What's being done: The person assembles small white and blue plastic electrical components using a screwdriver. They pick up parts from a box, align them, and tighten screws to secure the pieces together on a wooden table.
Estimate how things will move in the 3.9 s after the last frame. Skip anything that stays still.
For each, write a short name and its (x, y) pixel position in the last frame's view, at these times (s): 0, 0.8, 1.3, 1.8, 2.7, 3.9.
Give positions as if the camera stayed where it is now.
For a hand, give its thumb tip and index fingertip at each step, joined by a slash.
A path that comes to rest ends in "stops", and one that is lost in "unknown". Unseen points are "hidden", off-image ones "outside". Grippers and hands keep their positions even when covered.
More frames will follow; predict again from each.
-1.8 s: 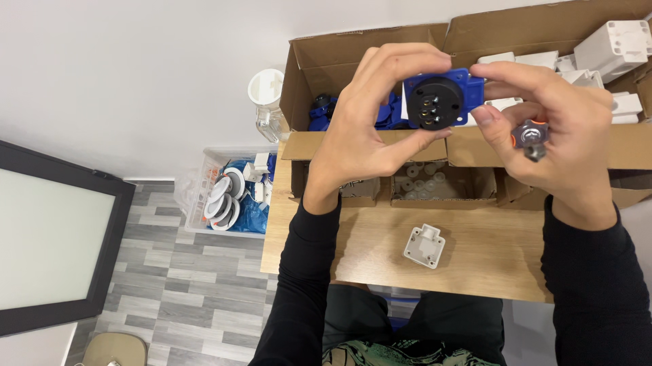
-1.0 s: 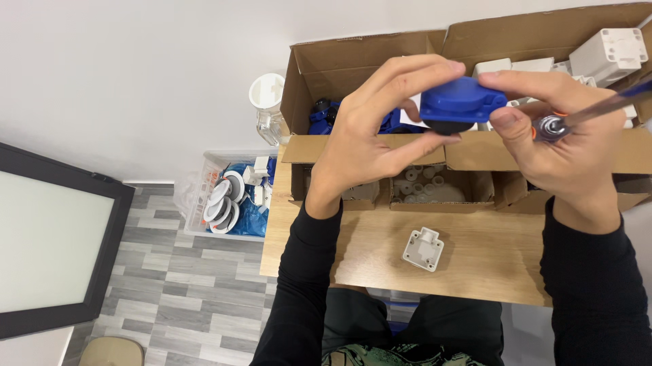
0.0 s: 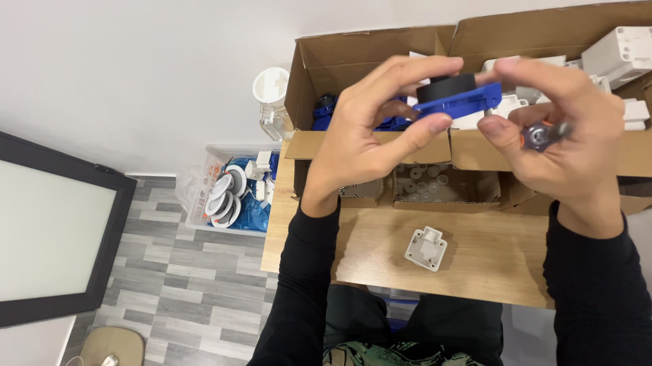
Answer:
blue socket cover with black insert: (455, 98) (349, 97) (319, 66) hidden hidden hidden
white plastic housing: (426, 249) (426, 249) (426, 249) (416, 253) (482, 194) (495, 175)
orange-handled screwdriver: (543, 135) (539, 136) (434, 200) (430, 242) (518, 230) (515, 234)
left hand: (443, 119)/(454, 69) (343, 69)/(351, 67) (361, 73)/(328, 37) (365, 96)/(341, 65) (474, 195)/(489, 126) (498, 218)/(509, 121)
right hand: (486, 116)/(505, 71) (478, 123)/(482, 81) (444, 211)/(430, 202) (410, 285)/(404, 239) (484, 232)/(481, 176) (481, 205)/(489, 163)

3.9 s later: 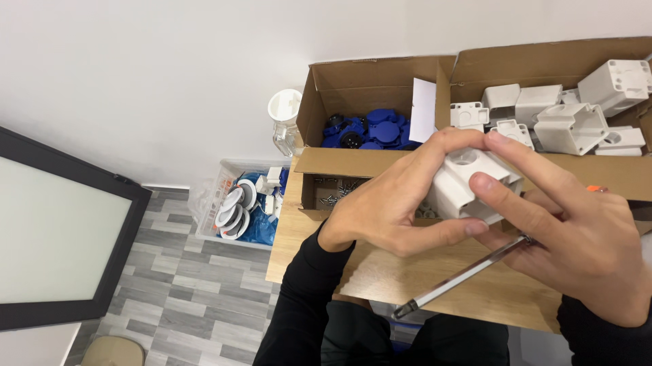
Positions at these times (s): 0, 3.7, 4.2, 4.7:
orange-handled screwdriver: (509, 249) (490, 249) stops
assembled white and blue socket: hidden (276, 189) (268, 185) (232, 243)
left hand: (483, 227)/(492, 140) (287, 186)/(261, 184) (275, 179)/(262, 183) (237, 260)/(219, 239)

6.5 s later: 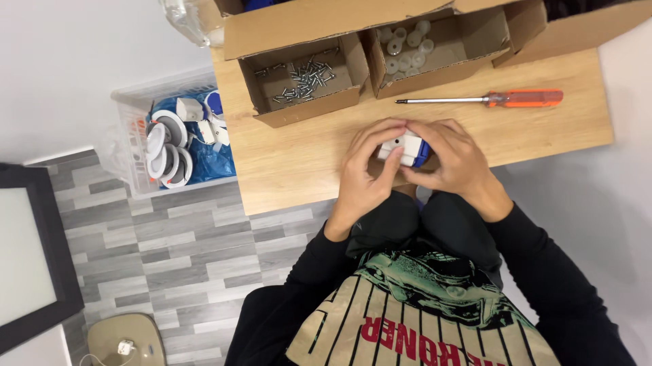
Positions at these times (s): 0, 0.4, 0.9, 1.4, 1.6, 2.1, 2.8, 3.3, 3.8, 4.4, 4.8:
orange-handled screwdriver: (481, 100) (481, 100) (481, 100) (481, 100) (481, 100) (481, 100) (481, 100) (481, 100) (481, 104) (549, 154) (520, 169)
assembled white and blue socket: (405, 149) (405, 149) (411, 153) (413, 155) (414, 155) (417, 150) (409, 145) (404, 139) (408, 144) (405, 133) (404, 133)
round white rubber grommet: (397, 141) (397, 144) (402, 146) (403, 147) (405, 145) (404, 142) (410, 46) hidden hidden hidden hidden
left hand: (402, 148)/(406, 128) (399, 156)/(398, 127) (404, 166)/(397, 161) (408, 165)/(403, 154) (412, 165)/(400, 154) (420, 151)/(410, 140) (428, 72)/(413, 60) (426, 157)/(412, 127) (429, 166)/(416, 122) (423, 147)/(413, 117) (422, 146)/(413, 117)
right hand: (398, 165)/(408, 125) (405, 165)/(406, 126) (413, 177)/(410, 127) (416, 178)/(411, 127) (418, 175)/(411, 126) (412, 168)/(415, 124) (409, 167)/(411, 123) (418, 167)/(412, 114) (508, 103)/(520, 82) (601, 158)/(581, 147) (577, 168)/(565, 153)

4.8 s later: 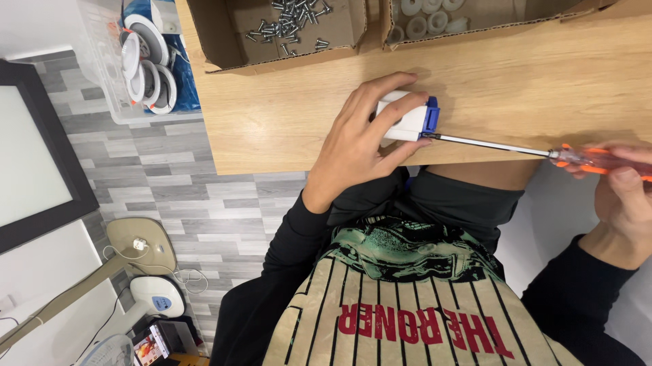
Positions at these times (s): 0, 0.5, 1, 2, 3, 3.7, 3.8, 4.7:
right hand: (623, 171)/(615, 149) (612, 166)/(597, 146) (580, 175)/(598, 162) (595, 162)/(593, 147) (590, 167)/(607, 148) (592, 169)/(617, 147) (615, 154)/(612, 128) (619, 151)/(593, 132)

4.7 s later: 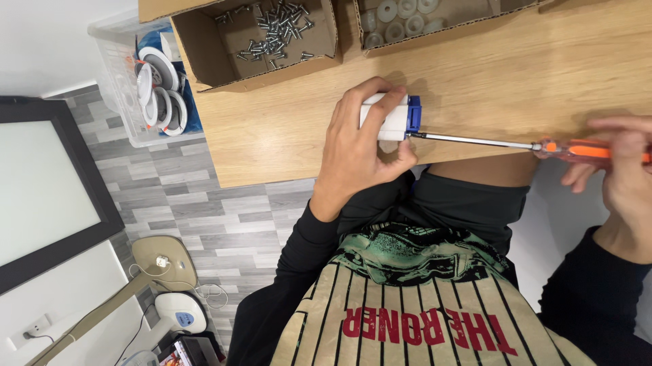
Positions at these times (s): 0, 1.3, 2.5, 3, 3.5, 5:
orange-handled screwdriver: (538, 147) (549, 141) (565, 140) (573, 148) (578, 139) (543, 141)
assembled white and blue socket: (391, 117) (396, 119) (399, 116) (393, 117) (403, 126) (402, 131)
left hand: (408, 135)/(401, 93) (415, 135)/(406, 94) (279, 46)/(274, 47) (422, 135)/(400, 81) (422, 145)/(410, 126) (438, 165)/(428, 114)
right hand: (620, 137)/(593, 120) (605, 156)/(599, 140) (621, 163)/(637, 164) outside/(630, 132) outside/(632, 129) (600, 149)/(610, 130)

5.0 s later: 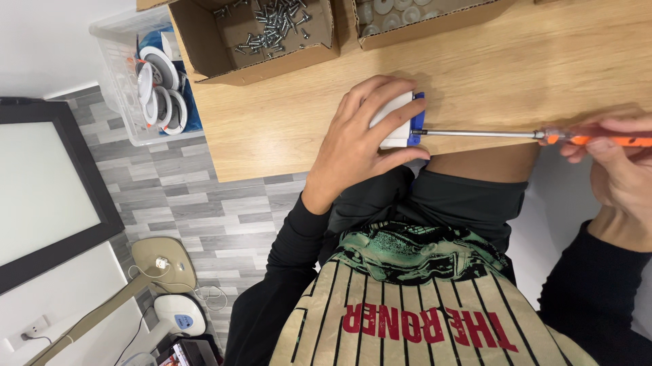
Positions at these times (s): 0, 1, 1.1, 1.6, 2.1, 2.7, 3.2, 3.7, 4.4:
left hand: (433, 155)/(423, 103) (430, 151)/(422, 102) (430, 151)/(421, 101) (431, 150)/(422, 102) (431, 150)/(422, 102) (430, 151)/(422, 103) (432, 154)/(421, 104) (416, 143)/(421, 106) (413, 135)/(420, 105)
right hand: (597, 141)/(607, 122) (599, 149)/(606, 142) (594, 152)/(611, 141) (603, 138)/(591, 129) (590, 155)/(612, 137) (591, 149)/(602, 138) (605, 132)/(598, 126) (619, 133)/(590, 127) (620, 150)/(598, 128)

